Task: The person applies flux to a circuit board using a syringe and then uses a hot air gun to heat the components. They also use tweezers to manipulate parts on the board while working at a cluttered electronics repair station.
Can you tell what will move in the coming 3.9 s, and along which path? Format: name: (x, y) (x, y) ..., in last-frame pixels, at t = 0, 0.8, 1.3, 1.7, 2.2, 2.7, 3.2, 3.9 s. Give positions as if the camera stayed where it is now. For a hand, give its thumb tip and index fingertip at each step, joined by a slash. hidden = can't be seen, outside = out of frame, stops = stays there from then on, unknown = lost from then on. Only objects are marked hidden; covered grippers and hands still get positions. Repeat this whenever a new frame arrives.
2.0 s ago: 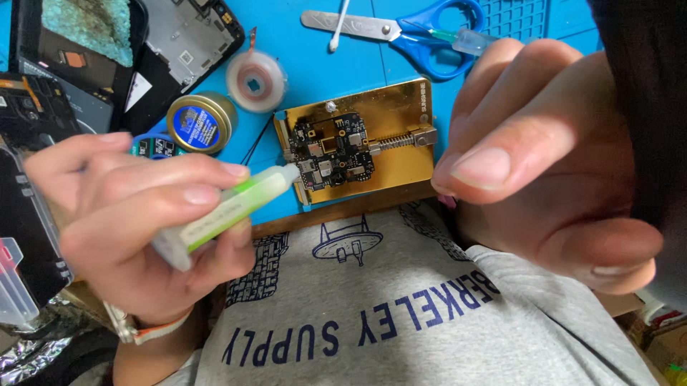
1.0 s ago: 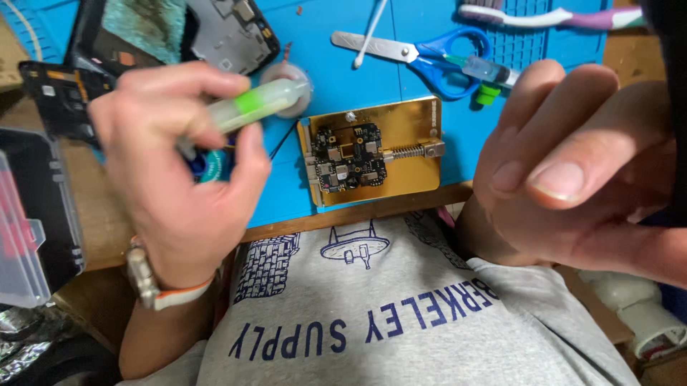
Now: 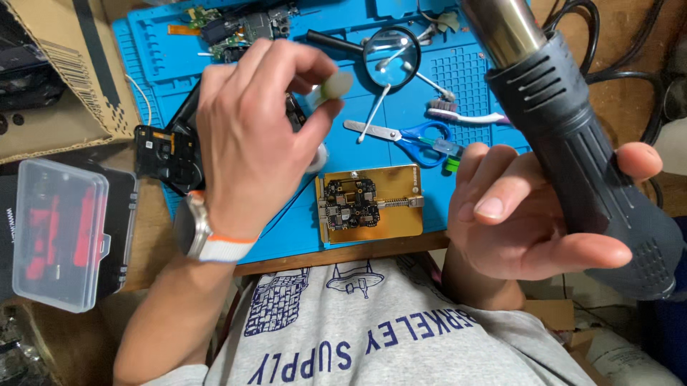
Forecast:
flux syringe with green label: (327, 90) (343, 74) stops
black hot air gun: (569, 139) (570, 156) (539, 235) (529, 237) (409, 257) (362, 269) (374, 262) (373, 255)
black tweezers: (281, 212) (281, 212) (281, 212) (281, 212) (293, 216) (275, 231) (268, 234) (258, 246)
left hand: (337, 99)/(323, 86) (341, 98)/(308, 60) (233, 188)/(223, 186) (270, 236)/(254, 241) (261, 227)/(247, 252) (234, 254)/(231, 255) (217, 262)/(215, 247) (211, 286)/(208, 271)
right hand: (639, 313)/(583, 188) (613, 293)/(609, 183) (554, 251)/(571, 252) (544, 281)/(595, 273) (430, 311)/(437, 234) (353, 311)/(376, 233) (369, 303)/(384, 226) (376, 307)/(391, 225)

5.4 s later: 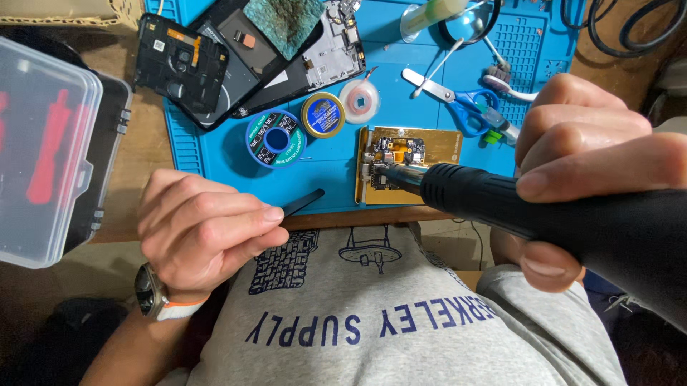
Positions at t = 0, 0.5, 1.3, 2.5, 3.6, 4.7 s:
black hot air gun: (531, 209) (531, 205) (532, 205) (557, 199) (528, 199) (522, 196)
black tweezers: (288, 209) (290, 207) (291, 203) (311, 207) (313, 208) (358, 177)
left hand: (284, 237)/(272, 218) (284, 231)/(272, 215) (278, 214)/(270, 208) (303, 221)/(303, 223) (333, 220)/(305, 203) (321, 170)/(356, 169)
right hand: (540, 270)/(547, 178) (545, 230)/(535, 180) (557, 233)/(538, 184) (556, 245)/(562, 167) (565, 264)/(545, 182) (557, 204)/(525, 173)

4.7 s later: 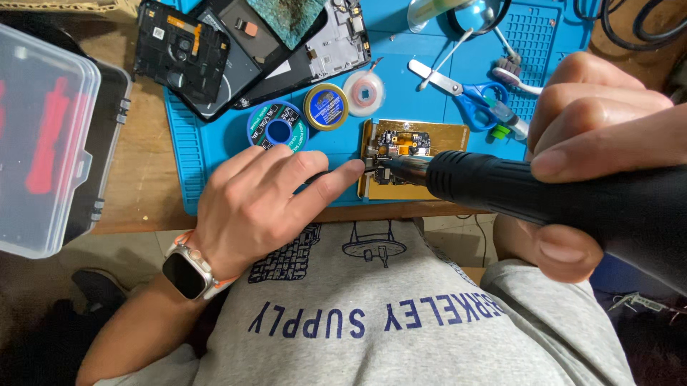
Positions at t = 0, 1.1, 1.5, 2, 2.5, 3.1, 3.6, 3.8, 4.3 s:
black tweezers: (363, 172) (368, 171) (369, 171) (333, 178) (366, 171) (369, 174) (371, 174) (371, 174) (334, 181)
left hand: (325, 164)/(361, 164) (334, 173)/(361, 169) (335, 176)/(361, 171) (343, 177)/(362, 172) (335, 172)/(360, 166) (341, 171)/(361, 170) (343, 174)/(363, 173) (345, 177)/(363, 172) (355, 176)/(361, 174)
right hand: (571, 202)/(537, 169) (569, 242)/(546, 169) (568, 237)/(546, 168) (584, 218)/(550, 165) (570, 223)/(540, 175) (566, 258)/(547, 175) (562, 266)/(548, 175) (558, 269)/(548, 175) (555, 265)/(546, 176)

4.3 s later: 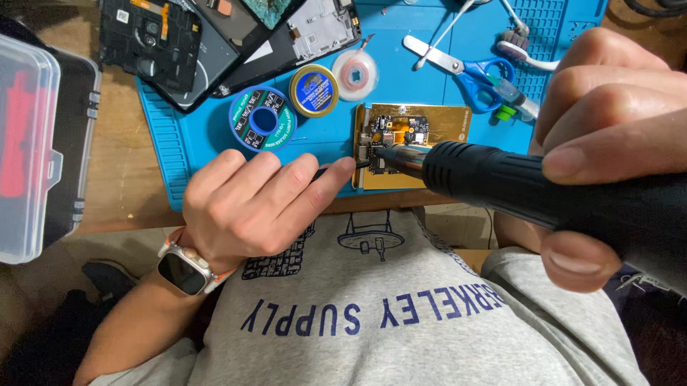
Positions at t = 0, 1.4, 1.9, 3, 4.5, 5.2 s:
black tweezers: (320, 173) (322, 173) (323, 173) (321, 172) (360, 165) (361, 165)

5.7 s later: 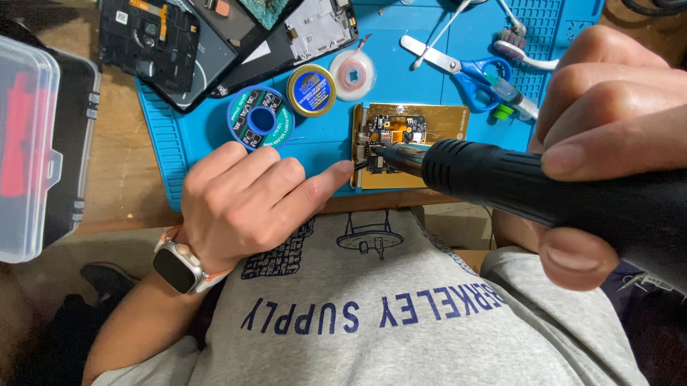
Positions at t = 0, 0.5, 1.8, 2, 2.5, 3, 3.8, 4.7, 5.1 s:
black hot air gun: (534, 184) (562, 186) (563, 178) (564, 175) (564, 171) (561, 176) (556, 176) (552, 178) (551, 177)
left hand: (348, 165)/(330, 176) (343, 173)/(343, 171) (343, 171)/(340, 170) (345, 170)/(340, 169) (340, 161)/(350, 156) stops
right hand: (557, 263)/(549, 162) (555, 250)/(574, 151) (583, 259)/(574, 154) (587, 255)/(581, 151) (573, 248)/(582, 140) (574, 254)/(569, 151) (550, 258)/(578, 142) (543, 256)/(566, 144) (547, 255)/(557, 150)

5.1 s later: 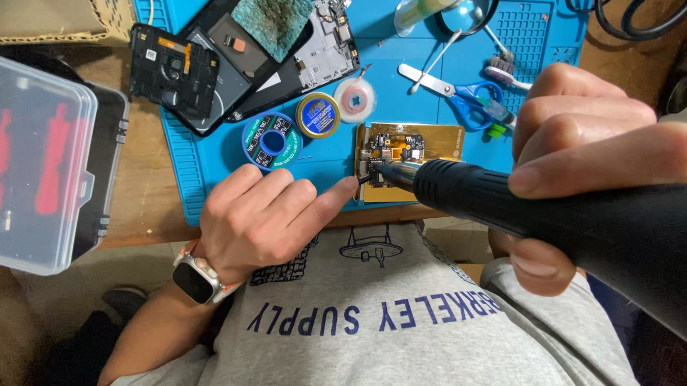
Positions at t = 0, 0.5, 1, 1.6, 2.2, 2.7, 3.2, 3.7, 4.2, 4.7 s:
flux syringe with green label: (421, 10) (421, 10) (421, 10) (421, 10) (421, 10) (421, 10) (421, 10) (443, 27) (422, 45) (517, 169)
black hot air gun: (522, 203) (522, 202) (524, 204) (526, 202) (563, 186) outside outside outside outside outside
black tweezers: (363, 180) (363, 180) (364, 180) (365, 179) (362, 185) (310, 195) (313, 201) stops
left hand: (345, 187)/(355, 180) (345, 187)/(354, 182) (343, 185)/(356, 182) (348, 184)/(354, 183) (352, 189)/(340, 194) (321, 197)/(318, 194) (425, 56)/outside (430, 25)/(431, 17) (429, 67)/(425, 28) (520, 186)/(514, 145)
right hand: (520, 268)/(527, 180) (525, 274)/(528, 178) (528, 279)/(548, 218) (531, 264)/(547, 214) (679, 259)/(619, 175) outside/(654, 163) (683, 213)/(611, 183) (614, 193)/outside (666, 176)/outside (565, 204)/(676, 186)

